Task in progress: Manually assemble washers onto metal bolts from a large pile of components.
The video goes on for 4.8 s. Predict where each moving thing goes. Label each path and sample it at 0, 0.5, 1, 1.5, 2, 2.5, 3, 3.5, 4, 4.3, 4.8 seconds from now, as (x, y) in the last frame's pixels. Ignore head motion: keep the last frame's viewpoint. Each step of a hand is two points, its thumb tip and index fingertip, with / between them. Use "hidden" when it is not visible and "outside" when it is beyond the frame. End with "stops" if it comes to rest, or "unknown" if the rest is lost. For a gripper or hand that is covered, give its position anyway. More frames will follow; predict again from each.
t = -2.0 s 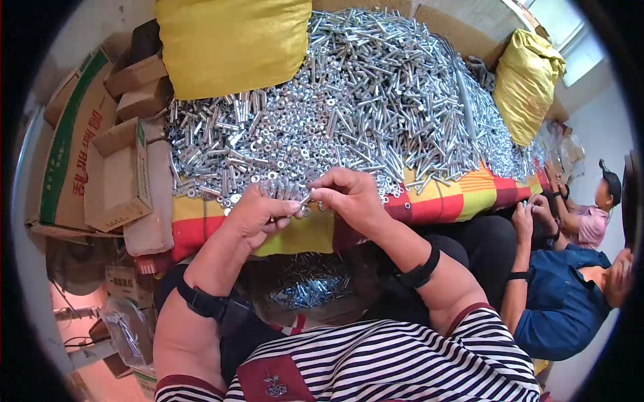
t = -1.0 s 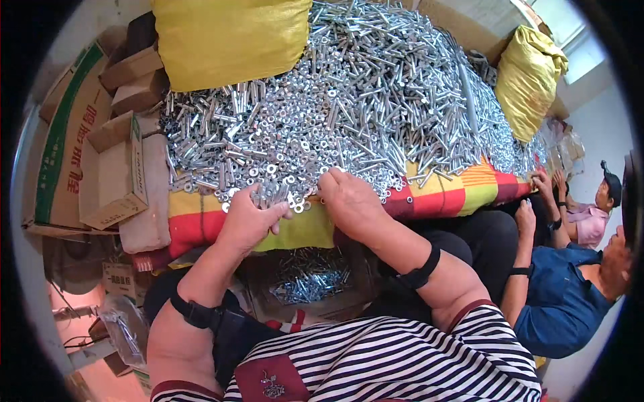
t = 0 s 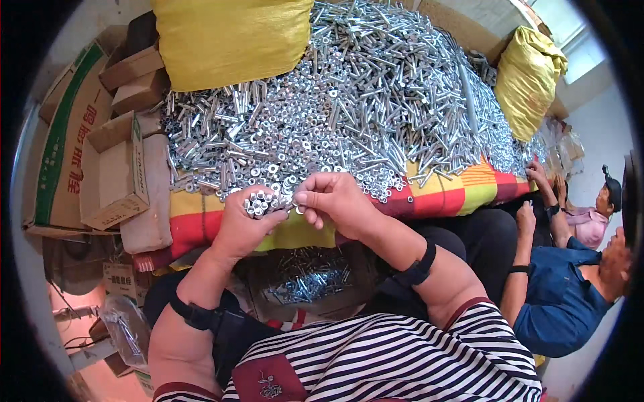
bunch of metal bolts: (262, 203) (254, 189) (263, 191) (271, 182) (274, 188) (268, 207) (263, 199) (262, 204) (271, 207) (266, 202) (259, 202)
left hand: (285, 214)/(277, 201) (274, 195)/(270, 191) (283, 199)/(277, 189) (291, 195)/(287, 187) (300, 200)/(294, 195) (285, 218)/(284, 214) (282, 209)/(277, 205) (280, 210)/(273, 206) (291, 217)/(286, 209) (282, 214)/(281, 206) (278, 210)/(273, 202)
right hand: (298, 196)/(298, 201) (307, 174)/(307, 176) (300, 184)/(298, 178) (304, 181)/(307, 182) (310, 177)/(305, 162) (328, 203)/(331, 197) (323, 208)/(319, 203) (310, 210)/(311, 203) (303, 198)/(305, 203) (308, 196)/(313, 192) (323, 195)/(328, 187)

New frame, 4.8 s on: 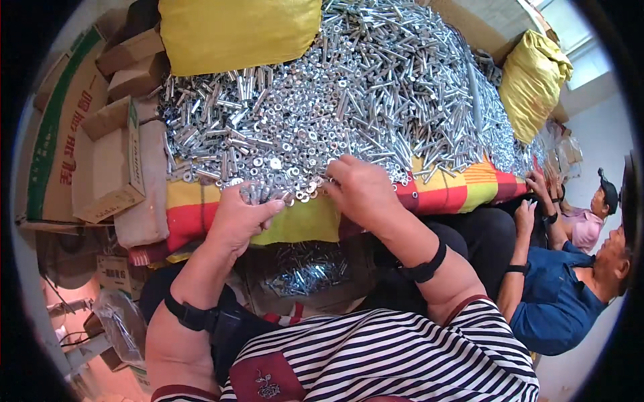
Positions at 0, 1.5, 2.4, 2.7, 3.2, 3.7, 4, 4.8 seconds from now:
bunch of metal bolts: (262, 193) (267, 170) (269, 180) (293, 198) (276, 205) (254, 188) stops
left hand: (281, 202)/(276, 193) (288, 182)/(283, 175) (289, 198)/(290, 189) (314, 212)/(309, 203) (297, 220)/(297, 214) (273, 193)/(273, 193) (270, 197)/(268, 195) (273, 196)/(271, 189)
right hand: (328, 187)/(333, 179) (306, 169)/(305, 170) (308, 188)/(311, 182) (334, 145)/(308, 150) (327, 193)/(333, 189) (297, 197)/(294, 189) (305, 189)/(309, 185) (303, 181)/(307, 178)

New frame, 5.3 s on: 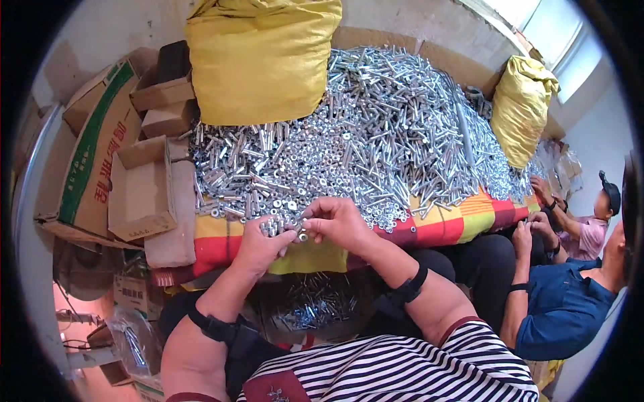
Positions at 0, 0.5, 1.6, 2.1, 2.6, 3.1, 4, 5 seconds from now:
bunch of metal bolts: (277, 226) (280, 219) (283, 243) (261, 226) (280, 233) (289, 229) (281, 215) (274, 226)
left hand: (295, 233)/(292, 228) (300, 230)/(297, 225) (299, 259)/(298, 255) (275, 232)/(273, 228) (299, 242)/(295, 236) (299, 234)/(303, 217) (302, 223)/(299, 219) (290, 233)/(289, 232)
right hand: (307, 223)/(306, 219) (310, 223)/(312, 219) (317, 231)/(320, 226) (306, 241)/(308, 233) (310, 229)/(312, 231) (323, 210)/(320, 206) (311, 211)/(315, 214) (318, 223)/(317, 217)

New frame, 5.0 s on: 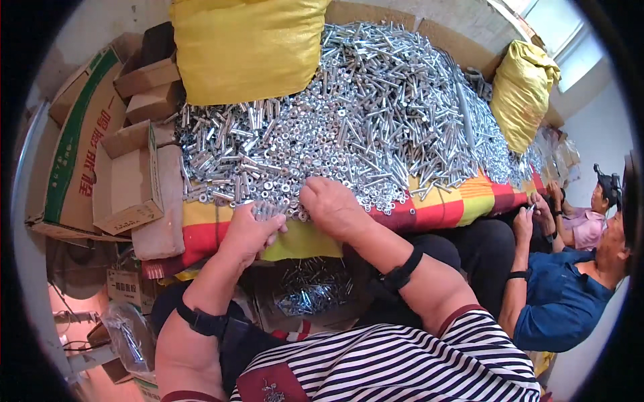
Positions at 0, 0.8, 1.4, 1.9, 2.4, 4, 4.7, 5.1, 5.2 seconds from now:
bunch of metal bolts: (266, 210) (282, 210) (267, 208) (267, 207) (275, 204) (292, 212) (270, 209) (286, 211) (286, 212)
left hand: (282, 217)/(281, 216) (300, 219)/(296, 215) (289, 213)/(286, 209) (288, 211)/(286, 210) (296, 211)/(296, 209) (305, 225)/(303, 221) (288, 214)/(287, 212) (302, 220)/(299, 217) (302, 221)/(300, 218)
right hand: (312, 205)/(310, 199) (315, 203)/(310, 206) (308, 191)/(311, 188) (305, 194)/(306, 192) (309, 203)/(307, 198) (331, 205)/(331, 200) (326, 216)/(325, 212) (321, 204)/(323, 206) (318, 205)/(319, 209)

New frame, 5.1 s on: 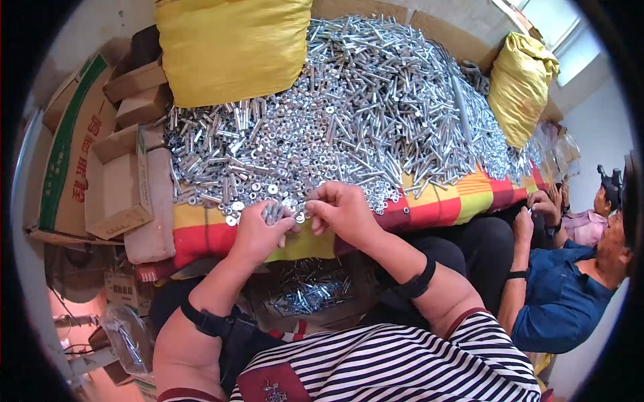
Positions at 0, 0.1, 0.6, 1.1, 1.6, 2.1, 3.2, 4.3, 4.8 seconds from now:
bunch of metal bolts: (275, 212) (275, 213) (259, 209) (257, 206) (276, 203) (290, 210) (276, 209) (250, 204) (276, 202)
left hand: (292, 221)/(289, 217) (292, 222)/(290, 218) (281, 213)/(280, 212) (277, 209)/(275, 205) (294, 211)/(294, 210) (307, 216)/(303, 215) (293, 216)/(288, 210) (273, 206)/(269, 203) (292, 208)/(291, 206)
right hand: (310, 204)/(312, 206) (307, 205)/(308, 209) (306, 199)/(306, 198) (303, 196)/(307, 193) (310, 202)/(304, 199) (328, 171)/(304, 166) (313, 210)/(314, 206) (302, 193)/(305, 189) (306, 197)/(304, 195)

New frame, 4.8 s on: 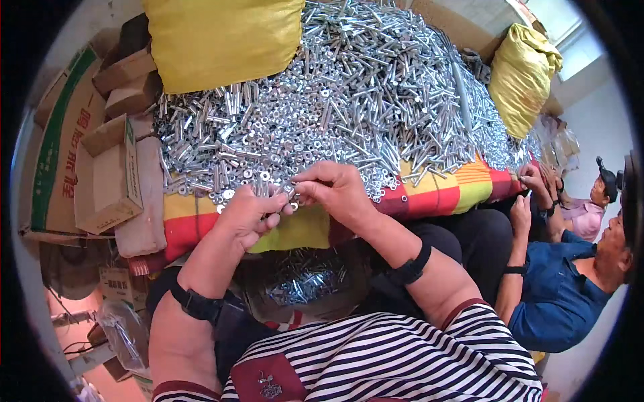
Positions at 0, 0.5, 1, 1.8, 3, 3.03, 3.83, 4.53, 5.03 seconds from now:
bunch of metal bolts: (269, 190) (283, 200) (257, 204) (270, 201) (251, 194) (252, 194) (247, 183) (244, 200) (234, 200)
left hand: (285, 195)/(284, 194) (306, 207)/(301, 206) (272, 206)/(278, 207) (286, 210)/(284, 208) (270, 197)/(268, 195) (271, 196)/(269, 195) (269, 190)/(268, 191) (256, 197)/(255, 200) (246, 201)/(249, 201)
right hand: (300, 185)/(298, 182) (327, 151)/(296, 153) (314, 192)/(312, 190) (302, 195)/(306, 195) (283, 187)/(278, 180) (285, 187)/(279, 180) (276, 178)/(287, 185) (285, 191)/(280, 187) (290, 203)/(293, 199)

